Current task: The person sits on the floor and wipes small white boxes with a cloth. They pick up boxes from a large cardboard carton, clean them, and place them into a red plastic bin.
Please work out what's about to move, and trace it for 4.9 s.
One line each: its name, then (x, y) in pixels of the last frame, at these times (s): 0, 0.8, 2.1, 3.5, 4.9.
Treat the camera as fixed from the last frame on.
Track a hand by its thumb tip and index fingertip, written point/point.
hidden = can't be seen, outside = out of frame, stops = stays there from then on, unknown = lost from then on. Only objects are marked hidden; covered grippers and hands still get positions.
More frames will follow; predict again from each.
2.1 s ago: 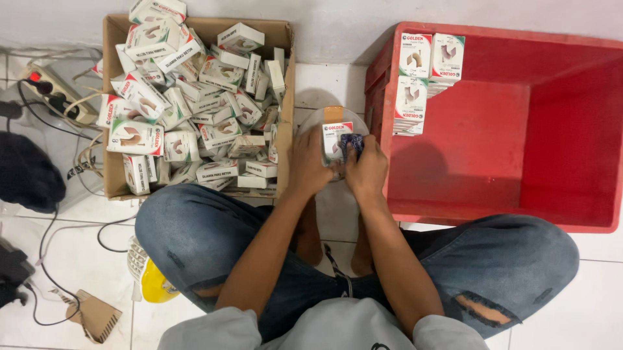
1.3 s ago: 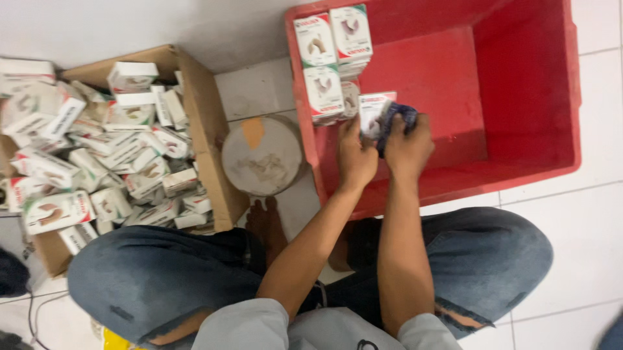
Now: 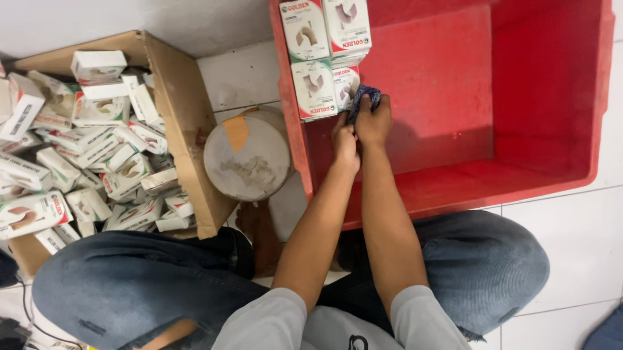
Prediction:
blue patterned cloth: (364, 98) (211, 171) (89, 176) (245, 187) (225, 181)
small white Golden box: hidden hidden outside (227, 184) (218, 192)
left hand: (360, 127)/(351, 106) outside/(12, 341) outside (236, 212)/(204, 162) (234, 213)/(189, 165)
right hand: (366, 95)/(371, 101) (209, 162)/(219, 161) (76, 161)/(72, 161) (247, 194)/(255, 185) (234, 185)/(227, 176)

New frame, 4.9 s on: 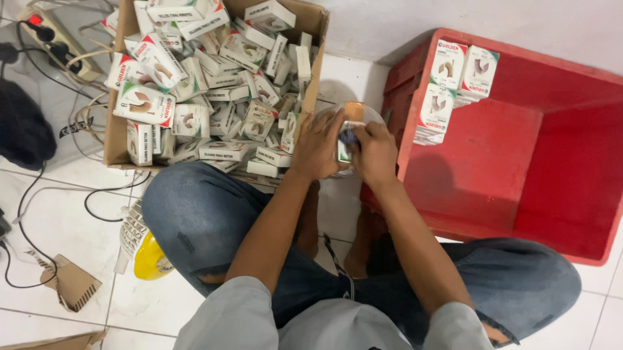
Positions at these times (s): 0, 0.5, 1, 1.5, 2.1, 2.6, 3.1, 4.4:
blue patterned cloth: (349, 138) (350, 149) (366, 128) (371, 129) (356, 132) (360, 128) (353, 154) (345, 129)
small white Golden box: (349, 142) (351, 143) (352, 144) (354, 145) (346, 141) (347, 140) (350, 143) (334, 140)
left hand: (347, 166)/(343, 110) (348, 166)/(345, 112) (349, 167)/(344, 111) (349, 169)/(348, 113) (350, 168)/(346, 107) (354, 166)/(353, 110) (337, 168)/(346, 108) (320, 151)/(334, 104)
right hand: (353, 145)/(354, 135) (358, 152)/(353, 146) (370, 139)/(373, 125) (372, 139)/(382, 128) (356, 135)/(365, 129) (361, 135)/(368, 128) (360, 163)/(359, 152) (349, 135)/(355, 128)

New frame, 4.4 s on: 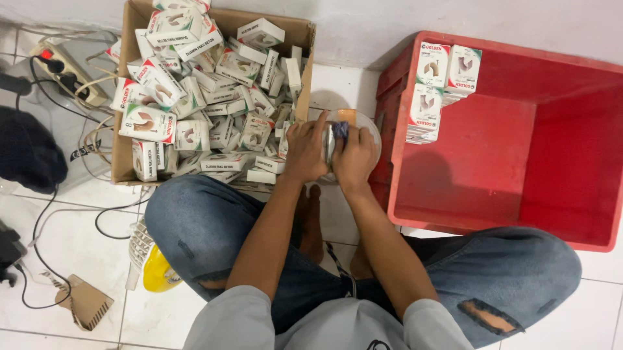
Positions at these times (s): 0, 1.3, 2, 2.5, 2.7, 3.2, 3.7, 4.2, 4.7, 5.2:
blue patterned cloth: (340, 133) (370, 127) stops
small white Golden box: (329, 143) (339, 150) (487, 134) (441, 124) (440, 118) stops
left hand: (316, 155)/(325, 109) (332, 162)/(323, 147) (458, 150)/(465, 133) (424, 148)/(421, 136) (430, 142)/(423, 135) (435, 145)/(423, 132) (426, 161)/(426, 138) (153, 174)/(124, 149) (148, 109)/(123, 99) (141, 81)/(125, 81)
right hand: (343, 138)/(348, 131) (349, 164)/(354, 155) (491, 156)/(502, 149) (454, 136)/(456, 132) (450, 131)/(453, 128) (449, 131)/(454, 122) (472, 132)/(480, 127) (332, 120)/(326, 114) (180, 94)/(167, 77) (166, 92)/(149, 69)

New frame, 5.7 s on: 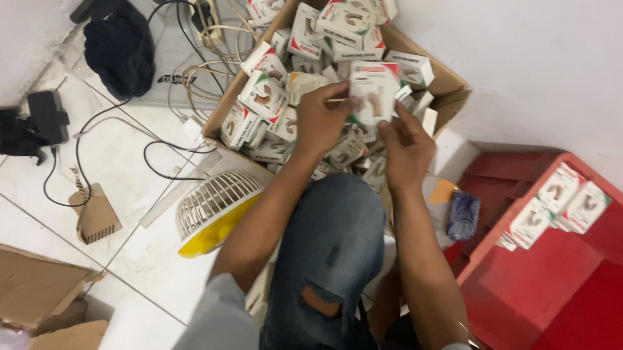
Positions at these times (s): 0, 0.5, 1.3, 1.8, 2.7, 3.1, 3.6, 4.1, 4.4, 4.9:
blue patterned cloth: (462, 215) (462, 215) (462, 215) (463, 207) (441, 217) (443, 213) (436, 223) (430, 229) (444, 209) (438, 217)
small white Golden box: (374, 92) (471, 202) (430, 219) stops
left hand: (358, 98)/(352, 81) (466, 213)/(461, 189) (443, 227)/(449, 203) (422, 247)/(460, 209) (426, 253)/(455, 209) stops
right hand: (386, 127)/(399, 108) (480, 240)/(493, 228) (529, 253)/(522, 250) (479, 229)/(509, 215) (454, 231)/(466, 234) (457, 230)/(472, 232) (450, 241)/(463, 242) (443, 247)/(455, 247) (457, 226)/(474, 226) (452, 233)/(463, 234)

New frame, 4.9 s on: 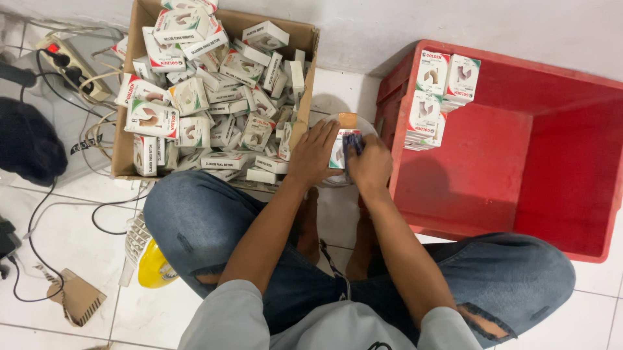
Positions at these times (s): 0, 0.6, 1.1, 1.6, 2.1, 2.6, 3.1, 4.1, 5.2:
blue patterned cloth: (353, 144) (353, 153) (352, 149) (354, 142) (368, 144) (363, 154) (363, 157) (351, 132) (367, 150)
left hand: (341, 176)/(338, 126) (340, 172)/(339, 125) (341, 172)/(339, 125) (341, 172)/(338, 125) (334, 164)/(325, 119) (333, 151)/(327, 141) (347, 173)/(337, 130) (336, 172)/(335, 122) (352, 175)/(347, 124)
right hand: (353, 148)/(363, 144) (353, 156)/(364, 153) (352, 152)/(363, 148) (354, 145)/(365, 141) (366, 150)/(378, 143) (363, 156)/(372, 149) (364, 158)/(372, 153) (349, 137)/(360, 131) (362, 150)/(372, 150)

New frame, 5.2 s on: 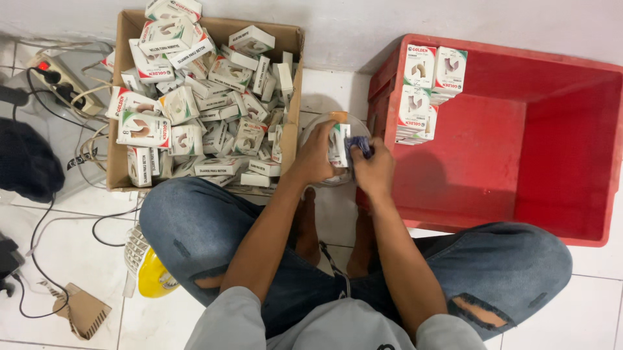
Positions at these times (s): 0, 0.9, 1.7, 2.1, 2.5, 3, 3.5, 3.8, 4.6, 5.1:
blue patterned cloth: (359, 147) (362, 134) (339, 127) (360, 139) (435, 162) (448, 135) (447, 127) (471, 126) (249, 128) (238, 116)
small white Golden box: (339, 145) (342, 142) (328, 144) (336, 138) (427, 137) (439, 119) (437, 112) (445, 111) hidden hidden
left hand: (345, 173)/(337, 123) (360, 176)/(347, 115) (340, 164)/(325, 123) (342, 164)/(324, 118) (426, 169)/(417, 101) (442, 157)/(441, 143) (439, 149)/(427, 129) (423, 150)/(419, 132) (231, 125)/(234, 126) (227, 119)/(227, 122)
right hand: (354, 147)/(364, 147) (363, 131)/(367, 132) (335, 127)/(346, 125) (357, 141)/(369, 138) (437, 149)/(442, 153) (449, 129)/(455, 132) (447, 124)/(451, 126) (477, 123)/(478, 127) (243, 114)/(252, 119) (224, 114)/(237, 113)

